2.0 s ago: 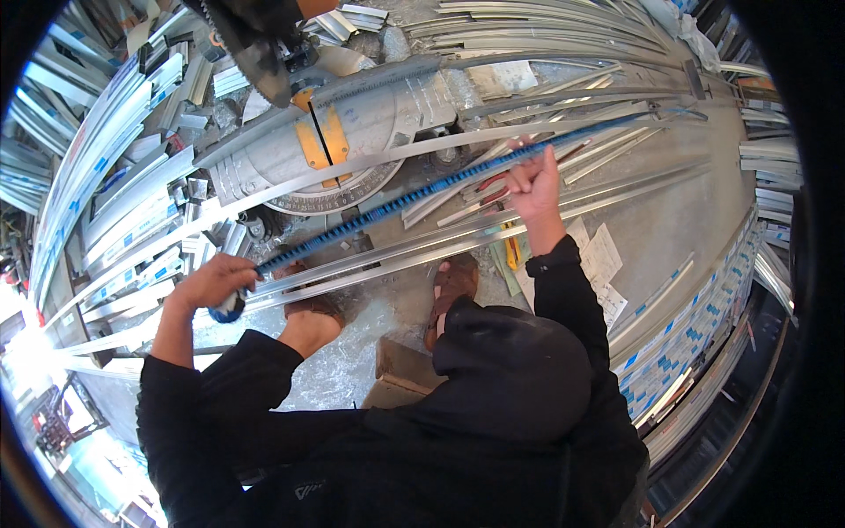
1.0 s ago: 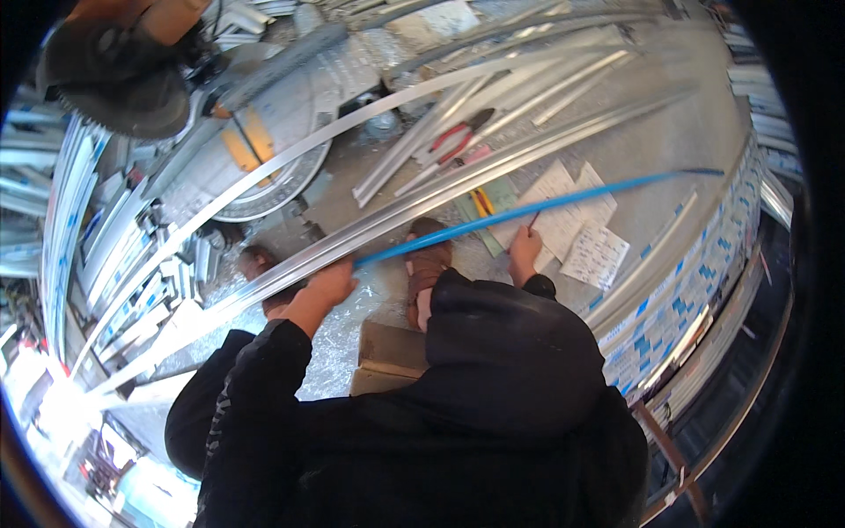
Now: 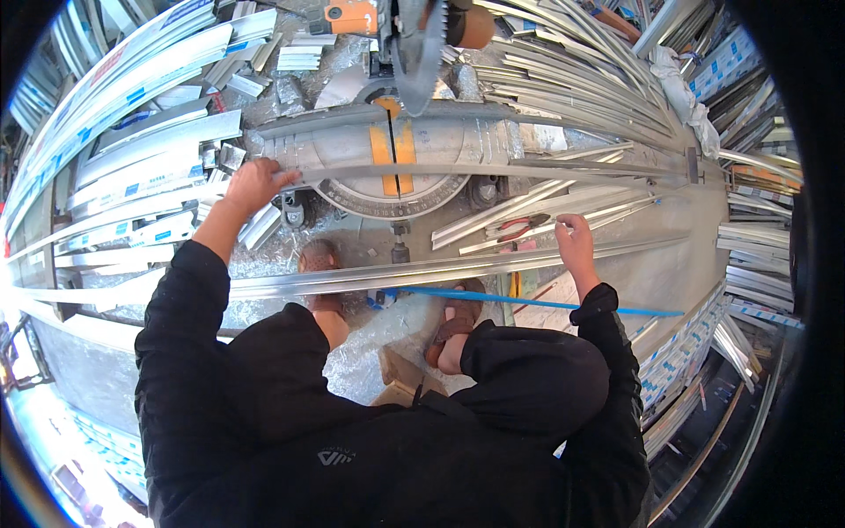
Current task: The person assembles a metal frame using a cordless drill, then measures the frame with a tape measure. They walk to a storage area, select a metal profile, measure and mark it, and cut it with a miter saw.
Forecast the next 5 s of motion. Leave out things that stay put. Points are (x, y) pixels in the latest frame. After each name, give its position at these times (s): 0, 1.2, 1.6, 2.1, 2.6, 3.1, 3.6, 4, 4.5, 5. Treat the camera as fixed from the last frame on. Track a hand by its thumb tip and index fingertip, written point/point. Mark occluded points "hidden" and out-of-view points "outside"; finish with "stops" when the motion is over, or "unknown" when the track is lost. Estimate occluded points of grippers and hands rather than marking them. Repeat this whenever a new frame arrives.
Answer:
long thin aluminum strip: (403, 169) (371, 138) (381, 130) (401, 125) (380, 126) (365, 128) stops
orange and gray miter saw: (396, 86) (396, 86) (396, 86) (396, 86) (407, 93) (407, 92) (411, 99) (409, 100) stops
left hand: (298, 173)/(274, 176) (269, 164)/(238, 172) (268, 144)/(247, 147) (286, 141)/(254, 149) (288, 139)/(264, 146) (283, 141)/(259, 142) (283, 139)/(256, 143) (282, 137)/(255, 141) (281, 138)/(255, 140) (284, 139)/(260, 146)
right hand: (559, 227)/(561, 219) (544, 158)/(547, 144) (498, 135)/(506, 120) outside (497, 135)/(524, 117) (466, 194)/(503, 179) (457, 215)/(498, 198) (455, 220)/(494, 201) (451, 228)/(490, 206) (454, 231)/(491, 206)

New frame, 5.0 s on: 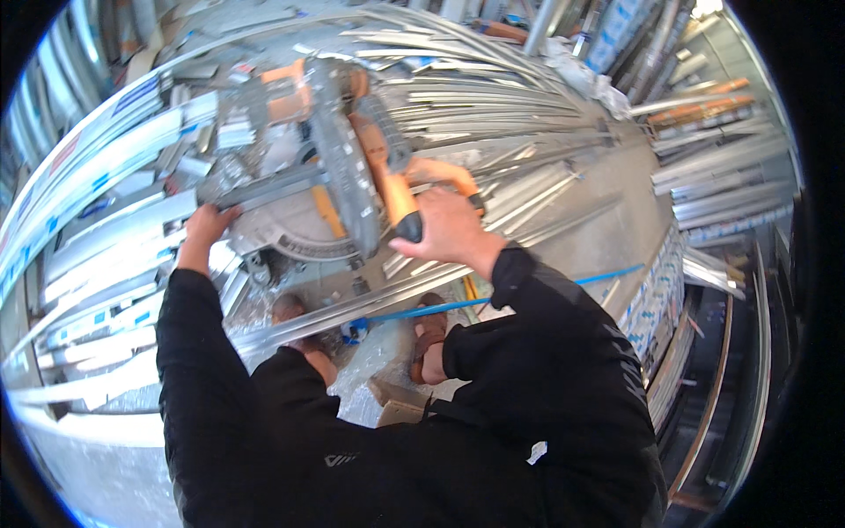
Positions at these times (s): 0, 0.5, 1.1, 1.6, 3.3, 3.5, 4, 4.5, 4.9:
blue tape measure: (354, 330) (354, 330) (354, 330) (354, 330) (352, 333) (354, 329) (349, 371) (325, 367) (293, 303)
long thin aluminum strip: (304, 186) (382, 159) (439, 163) (432, 229) (481, 204) stops
aluminum strip section: hidden hidden (252, 353) (249, 350) (303, 330) stops
orange and gray miter saw: (337, 158) (337, 129) (327, 134) stops
left hand: (238, 210)/(216, 220) (223, 226)/(202, 232) (282, 357)/(268, 354) (302, 300)/(295, 271) (357, 357)/(345, 322) (354, 349)/(345, 317) (362, 372)/(355, 369) (327, 361)/(320, 363) (284, 286)/(269, 282)
right hand: (398, 246)/(422, 219) (501, 54)/(487, 48) (455, 166)/(454, 153) (413, 246)/(411, 233) (506, 304)/(498, 310) (498, 297)/(491, 303) (533, 301)/(522, 295) (548, 273)/(542, 272) (508, 213)/(503, 219)

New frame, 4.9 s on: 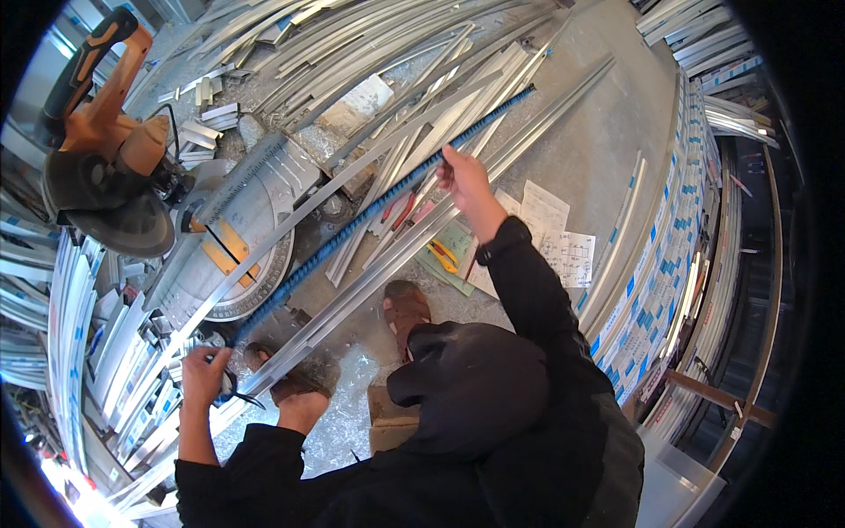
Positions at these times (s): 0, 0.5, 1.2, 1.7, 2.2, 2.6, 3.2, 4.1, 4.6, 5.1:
blue tape measure: (222, 380) (189, 328) (187, 329) (194, 317) (207, 328) (208, 327) (209, 329) (219, 369) (345, 348) (481, 275)
red pencil: hidden hidden (477, 251) (403, 226) (244, 294) (235, 302) (228, 304) (379, 226) (461, 245) (505, 259)
left hand: (225, 354)/(215, 353) (202, 328)/(181, 315) (197, 317)/(187, 323) (203, 310)/(195, 317) (204, 306)/(198, 312) (204, 304)/(201, 311) (204, 304)/(200, 310) (225, 334)/(225, 333) (375, 304)/(371, 313) (455, 314)/(448, 295)
right hand: (446, 148)/(444, 157) (417, 127)/(413, 142) (477, 255)/(487, 269) (393, 207)/(396, 205) (248, 282)/(243, 275) (238, 292)/(234, 287) (234, 292)/(231, 287) (378, 213)/(369, 229) (431, 266)/(418, 260) (478, 270)/(481, 269)

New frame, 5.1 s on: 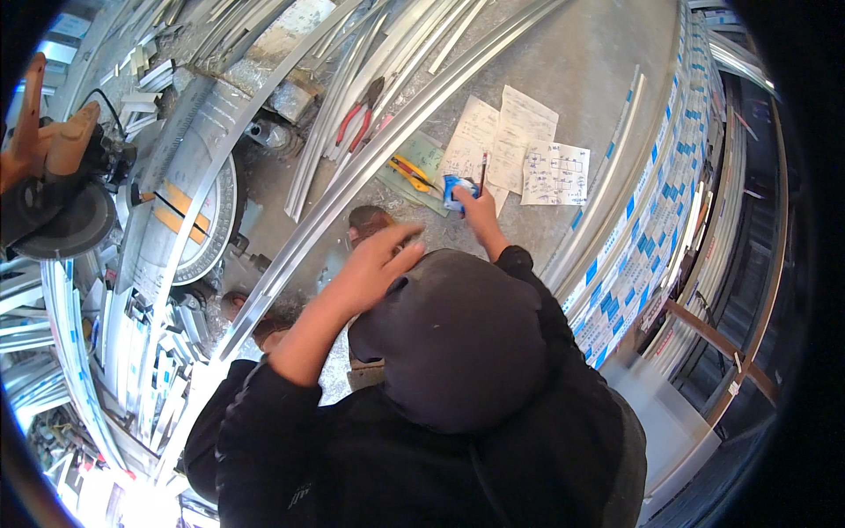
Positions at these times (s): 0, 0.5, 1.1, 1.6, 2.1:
blue tape measure: (458, 193) (465, 179) (408, 205) stops
red pencil: (482, 174) (478, 157) (411, 208) hidden hidden
long thin aluminum strip: (215, 165) (226, 185) (221, 141) stops
left hand: (416, 245)/(409, 222) (185, 338)/(180, 342) (149, 278)/(138, 282) (147, 267)/(134, 274) (145, 270)/(143, 283)
right hand: (453, 188)/(459, 186) (480, 157)/(489, 149) (294, 110)/(293, 106) (320, 167)/(320, 166) (329, 165)/(329, 164)

